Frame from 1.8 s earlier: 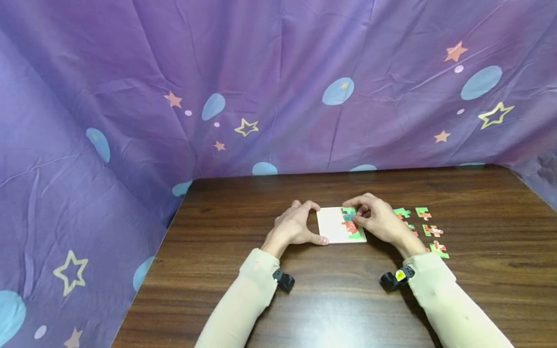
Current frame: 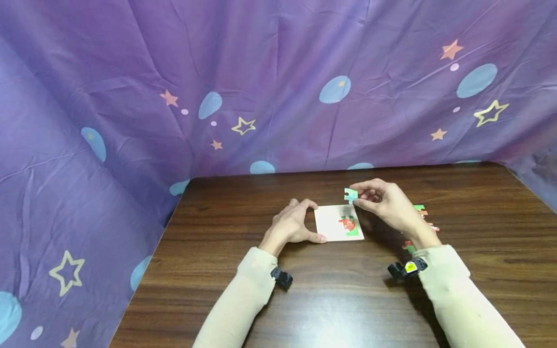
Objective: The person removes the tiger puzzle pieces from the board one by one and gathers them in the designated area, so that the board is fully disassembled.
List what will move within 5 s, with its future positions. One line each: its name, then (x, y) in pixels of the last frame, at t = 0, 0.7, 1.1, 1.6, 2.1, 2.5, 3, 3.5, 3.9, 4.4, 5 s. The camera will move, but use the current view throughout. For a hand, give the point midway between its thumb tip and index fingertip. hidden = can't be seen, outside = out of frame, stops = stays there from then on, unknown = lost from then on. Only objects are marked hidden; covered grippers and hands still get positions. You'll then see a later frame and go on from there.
green and blue puzzle piece: (351, 195) (378, 185) (379, 197) (375, 207) (374, 212) stops
right hand: (358, 195) (384, 185) (386, 196) (381, 205) (380, 209) (379, 210) (379, 210) (379, 208) (380, 205) (383, 193) (372, 189)

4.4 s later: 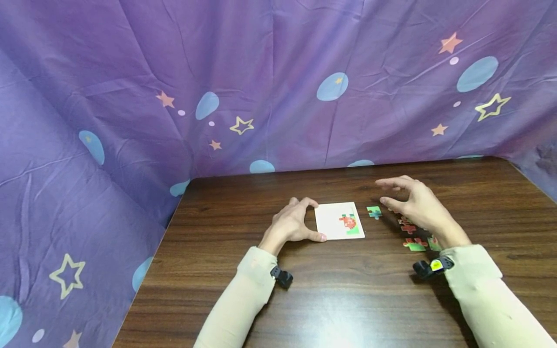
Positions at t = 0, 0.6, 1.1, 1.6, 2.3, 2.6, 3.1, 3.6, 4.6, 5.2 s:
right hand: (383, 191) (372, 187) (354, 206) (352, 214) (353, 218) (352, 219) (353, 220) (353, 219) (354, 217) (354, 210)

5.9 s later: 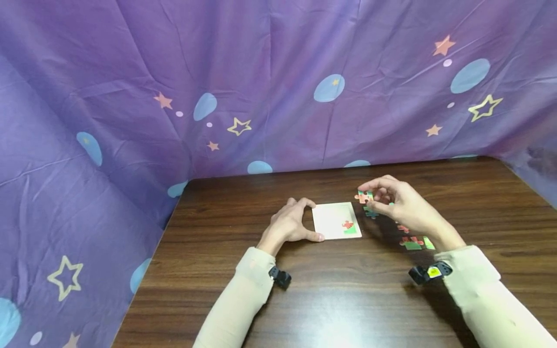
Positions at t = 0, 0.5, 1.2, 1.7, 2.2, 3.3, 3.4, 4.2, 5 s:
orange and teal puzzle piece: (365, 196) (375, 212) (374, 225) stops
right hand: (368, 197) (381, 211) (379, 223) (380, 224) (380, 224) (381, 222) (382, 219) (364, 203) (354, 220)

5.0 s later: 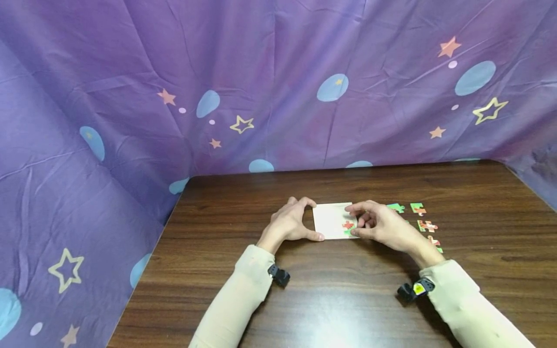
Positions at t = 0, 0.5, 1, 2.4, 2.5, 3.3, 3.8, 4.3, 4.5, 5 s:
orange and green puzzle piece: (348, 228) (349, 228) (349, 227) (349, 228) (350, 227) (350, 224) (363, 210) (382, 223) (386, 236) (386, 247)
right hand: (355, 221) (353, 225) (353, 226) (354, 227) (354, 227) (355, 223) (369, 209) (387, 222) (390, 234) (390, 246)

